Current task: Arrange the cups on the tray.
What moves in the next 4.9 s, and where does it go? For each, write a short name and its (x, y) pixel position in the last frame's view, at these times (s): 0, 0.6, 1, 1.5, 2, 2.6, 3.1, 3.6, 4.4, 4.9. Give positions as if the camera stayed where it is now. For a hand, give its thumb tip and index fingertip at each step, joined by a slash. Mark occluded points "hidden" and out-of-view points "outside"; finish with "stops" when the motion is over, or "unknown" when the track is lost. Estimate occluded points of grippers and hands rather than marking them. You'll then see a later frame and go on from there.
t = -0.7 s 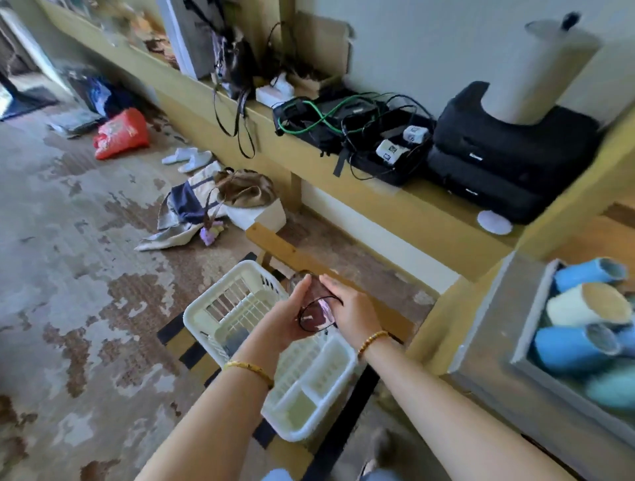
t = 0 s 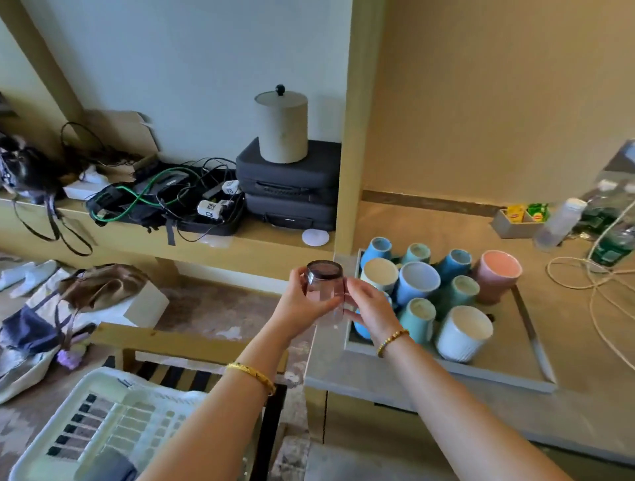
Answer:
brown tinted glass cup: (324, 285) (499, 264) (525, 284) (512, 302) (500, 305) (507, 306) (502, 302) stops
left hand: (342, 298)/(315, 270) (528, 282)/(506, 251) (544, 302)/(519, 270) (525, 317)/(504, 280) (504, 316)/(490, 285) (515, 307)/(501, 285) (387, 275)/(385, 272) (193, 388)/(202, 378) (116, 474)/(99, 474) (124, 479)/outside
right hand: (344, 282)/(331, 286) (506, 264)/(501, 255) (527, 286)/(525, 268) (516, 314)/(514, 291) (505, 316)/(500, 309) (543, 302)/(525, 295) (413, 272)/(403, 270) (230, 360)/(221, 362) (134, 440)/(126, 430) (104, 470)/(115, 463)

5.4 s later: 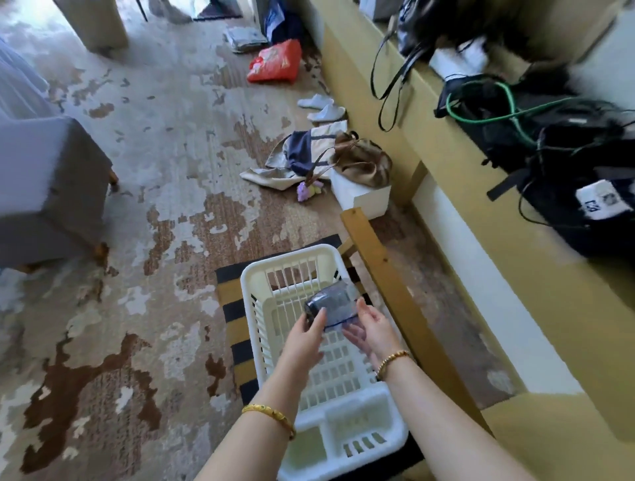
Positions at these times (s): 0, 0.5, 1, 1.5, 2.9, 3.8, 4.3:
gray tinted glass cup: (331, 305) (591, 451) hidden hidden hidden hidden hidden
left hand: (325, 309)/(321, 310) outside/(579, 411) unknown
right hand: (356, 300)/(348, 306) outside/(568, 451) unknown

